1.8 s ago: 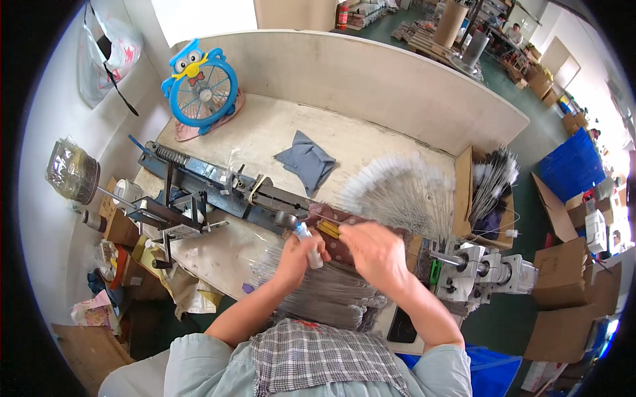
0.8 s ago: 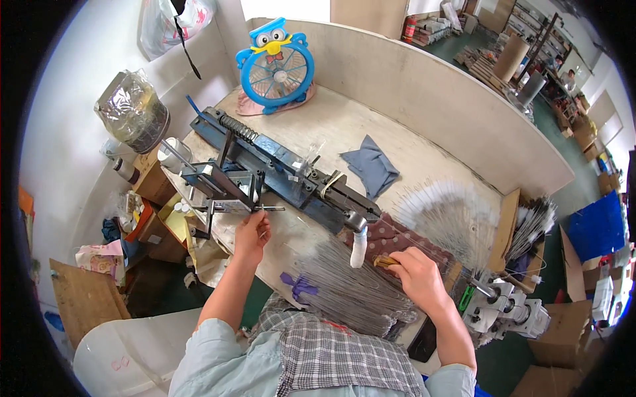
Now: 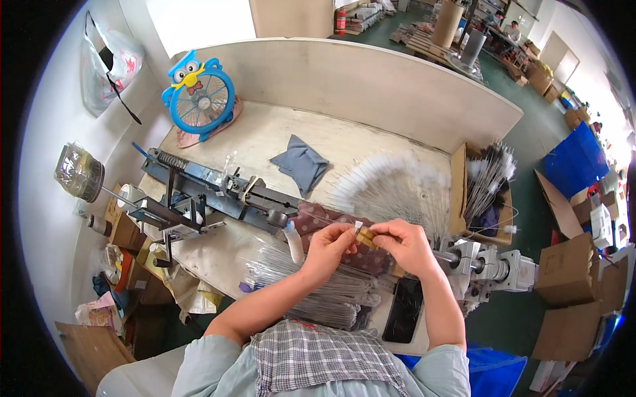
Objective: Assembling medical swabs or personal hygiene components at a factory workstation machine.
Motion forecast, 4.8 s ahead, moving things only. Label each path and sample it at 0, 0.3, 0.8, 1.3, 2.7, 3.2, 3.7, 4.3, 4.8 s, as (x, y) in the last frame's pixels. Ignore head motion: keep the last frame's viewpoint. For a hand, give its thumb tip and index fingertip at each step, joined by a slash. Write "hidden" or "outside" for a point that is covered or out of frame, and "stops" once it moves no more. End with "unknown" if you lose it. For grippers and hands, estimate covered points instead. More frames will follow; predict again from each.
small yellow bristle-spreading tool: (366, 236) (338, 219) (325, 221) (321, 221) hidden hidden hidden hidden (320, 227)
metal brush stem wire: (333, 220) hidden hidden hidden hidden hidden hidden (340, 226) (370, 236)
white bristle tuft: (358, 226) (313, 211) (305, 212) (306, 211) (297, 215) (299, 214) (301, 214) (315, 217) (315, 217)
left hand: (350, 232)/(354, 232) (314, 222)/(319, 224) (310, 219)/(323, 226) (301, 218)/(311, 218) (311, 220)/(316, 216) (308, 219)/(313, 215) (315, 222)/(317, 214) (286, 216)/(313, 216) (246, 245)/(256, 239)
right hand: (374, 239)/(372, 230) (352, 223)/(353, 215) (329, 216)/(330, 212) (319, 223)/(319, 209) (324, 227)/(321, 213) (327, 227)/(326, 214) (329, 229)/(330, 215) (344, 235)/(346, 231) (363, 284)/(366, 283)

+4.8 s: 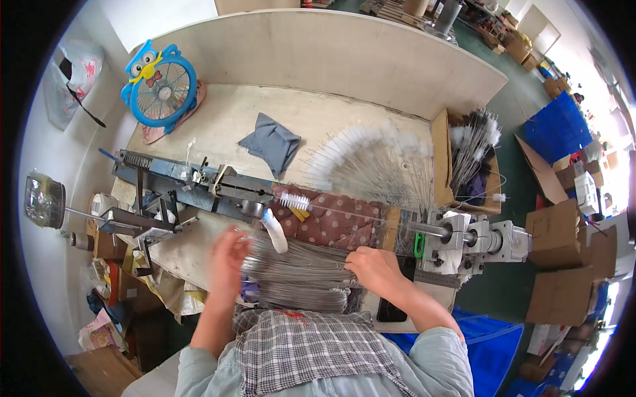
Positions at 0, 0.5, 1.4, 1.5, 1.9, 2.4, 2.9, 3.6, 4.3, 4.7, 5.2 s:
small yellow bristle-spreading tool: (299, 212) (299, 212) (299, 212) (299, 212) (299, 212) (299, 212) (297, 211) (294, 208) (301, 215) (312, 227) (334, 203)
metal brush stem wire: hidden (357, 256) (388, 223) (392, 219) (407, 201) (304, 211) (282, 197) hidden hidden hidden (316, 204)
white bristle tuft: (294, 200) (294, 200) (294, 200) (294, 200) (308, 198) hidden hidden hidden hidden hidden hidden
white bristle tuft: hidden hidden hidden hidden hidden hidden hidden hidden hidden (202, 222) (302, 211)
left hand: (222, 239)/(232, 231) (136, 258)/(144, 258) (228, 225)/(263, 242) (279, 242)/(300, 258) (363, 212)/(364, 207) (311, 237)/(315, 238) (262, 211)/(272, 235) (283, 234)/(275, 227) (183, 238)/(193, 238) (198, 222)/(206, 226) (294, 221)/(302, 225)
right hand: (350, 266)/(353, 264) (366, 259)/(364, 256) (434, 265)/(431, 259) (461, 249)/(459, 240) (411, 205)/(409, 194) (316, 214)/(319, 209) (279, 199)/(283, 197) (299, 214)/(298, 199) (307, 219)/(305, 210) (321, 228)/(316, 218) (345, 208)/(344, 196)

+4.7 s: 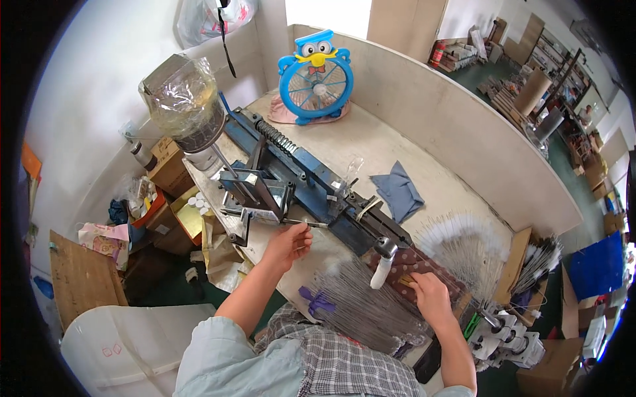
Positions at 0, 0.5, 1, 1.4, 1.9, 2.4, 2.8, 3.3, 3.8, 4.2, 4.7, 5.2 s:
small yellow bristle-spreading tool: (407, 281) (442, 272) (438, 266) (420, 262) (421, 261) (413, 261) stops
black bristle dispenser lever: (238, 240) (238, 240) (238, 240) (238, 240) (238, 240) (238, 240) (238, 240) (238, 240) (238, 240) (238, 240) (238, 240) (214, 233)
metal brush stem wire: hidden (429, 266) hidden hidden hidden hidden hidden hidden hidden hidden (428, 268) (445, 282)
white bristle tuft: (307, 226) (421, 267) (423, 253) (420, 255) (420, 255) (424, 257) (421, 256) (424, 259) (424, 258) (426, 258) (431, 262) (431, 262)
left hand: (304, 224)/(307, 231) (405, 272)/(407, 277) (413, 260)/(415, 264) (409, 257)/(413, 267) (400, 250)/(410, 253) (411, 258)/(414, 253) (408, 257)/(414, 254) (411, 258)/(415, 255) (405, 255)/(411, 252) (406, 255)/(413, 253) (394, 252)/(408, 256) (216, 214)/(224, 218)
right hand: (414, 285)/(414, 275) (448, 279)/(450, 270) (445, 274)/(448, 266) (426, 260)/(426, 256) (415, 262)/(424, 249) (425, 269)/(429, 260) (422, 268)/(426, 257) (424, 270)/(430, 260) (422, 269)/(428, 258) (433, 276)/(439, 268) (434, 285)/(440, 276) (383, 307)/(388, 300)

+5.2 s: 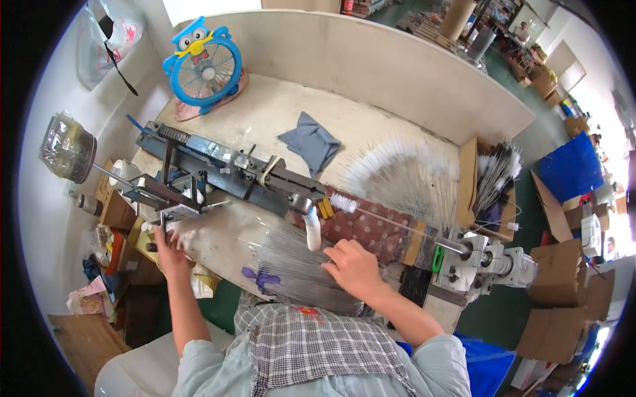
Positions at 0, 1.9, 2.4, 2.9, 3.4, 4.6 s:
white-wrapped clamp handle: (313, 229) (313, 229) (270, 215) (315, 229) (306, 220) (305, 227)
small yellow bristle-spreading tool: (325, 208) (325, 208) (325, 208) (325, 208) (316, 204) (379, 213)
metal brush stem wire: (387, 219) (379, 195) hidden hidden hidden hidden
metal brush stem wire: hidden (412, 234) (313, 197) (325, 195) (381, 220) hidden
white bristle tuft: (344, 203) (361, 174) hidden hidden hidden hidden
left hand: (155, 229)/(164, 230) (391, 203)/(394, 200) (277, 211)/(296, 229) (315, 224)/(303, 233) (309, 227)/(300, 221) (363, 216)/(368, 217)
right hand: (328, 264)/(331, 256) (425, 233)/(425, 230) (320, 200)/(323, 197) (329, 201)/(331, 199) (317, 213)/(322, 203) (387, 218)/(386, 210)

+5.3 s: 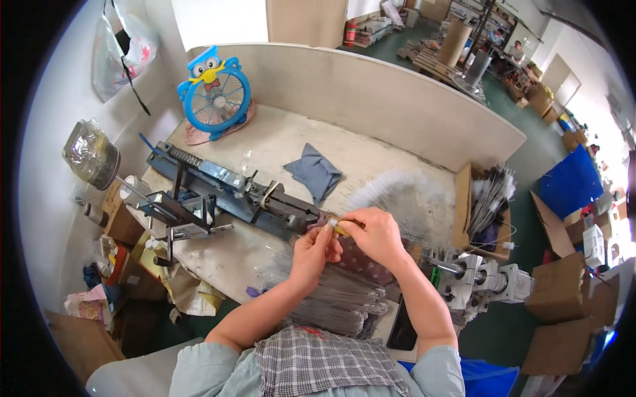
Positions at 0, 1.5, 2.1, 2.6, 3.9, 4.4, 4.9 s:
small yellow bristle-spreading tool: (341, 229) hidden hidden hidden (333, 240) stops
metal brush stem wire: hidden hidden hidden hidden hidden (370, 295) (390, 287)
white bristle tuft: (333, 222) (331, 225) (334, 227) (335, 226) (348, 226) stops
left hand: (328, 227)/(334, 235) (319, 226)/(331, 224) (330, 228)/(336, 224) (333, 230)/(335, 223) (251, 249)/(259, 244) (155, 247)/(164, 249) (322, 245)/(321, 243)
right hand: (346, 223)/(347, 221) (338, 235)/(338, 221) (344, 239)/(349, 225) (346, 237)/(350, 226) (372, 294)/(374, 292) (379, 295)/(382, 292) (397, 288)/(397, 285)

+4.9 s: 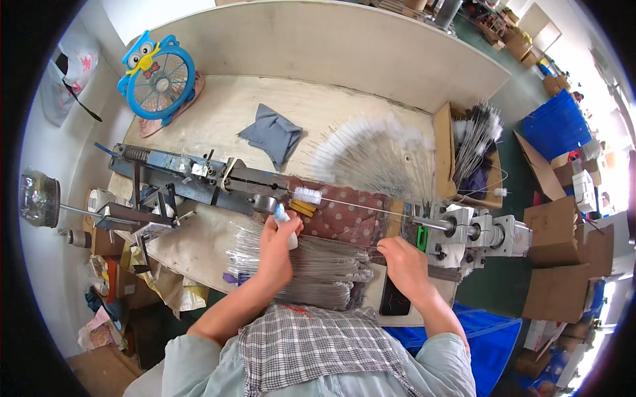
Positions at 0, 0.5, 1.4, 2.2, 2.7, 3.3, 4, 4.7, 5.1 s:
white-wrapped clamp handle: (286, 227) (224, 213) (224, 213) (225, 214) (277, 226) (271, 220) (272, 223) hidden hidden
small yellow bristle-spreading tool: (302, 207) (302, 207) (302, 207) (302, 207) (302, 207) (306, 214) (312, 222) (327, 200) (302, 194)
metal brush stem wire: (363, 207) (363, 207) (379, 176) hidden hidden hidden hidden hidden hidden
metal brush stem wire: (374, 249) (396, 263) (393, 193) (285, 192) (285, 189) (352, 196) (352, 196) hidden hidden
white bristle tuft: (308, 196) (308, 196) (349, 145) hidden hidden hidden hidden hidden hidden
white bristle tuft: hidden hidden hidden hidden hidden hidden (192, 222) (295, 188) (293, 190)
left hand: (287, 216)/(287, 213) (248, 228)/(273, 244) (389, 214)/(388, 209) (240, 216)/(256, 224) (286, 219)/(272, 229) (281, 226)/(273, 222) (197, 226)/(201, 229) (298, 199)/(306, 199) (289, 196)/(299, 202)
right hand: (381, 251)/(380, 248) (416, 270)/(413, 257) (409, 198)/(408, 192) (289, 195)/(291, 191) (286, 193)/(289, 191) (304, 217)/(306, 208) (329, 223)/(321, 211) (343, 202)/(344, 192) (307, 188)/(310, 186)

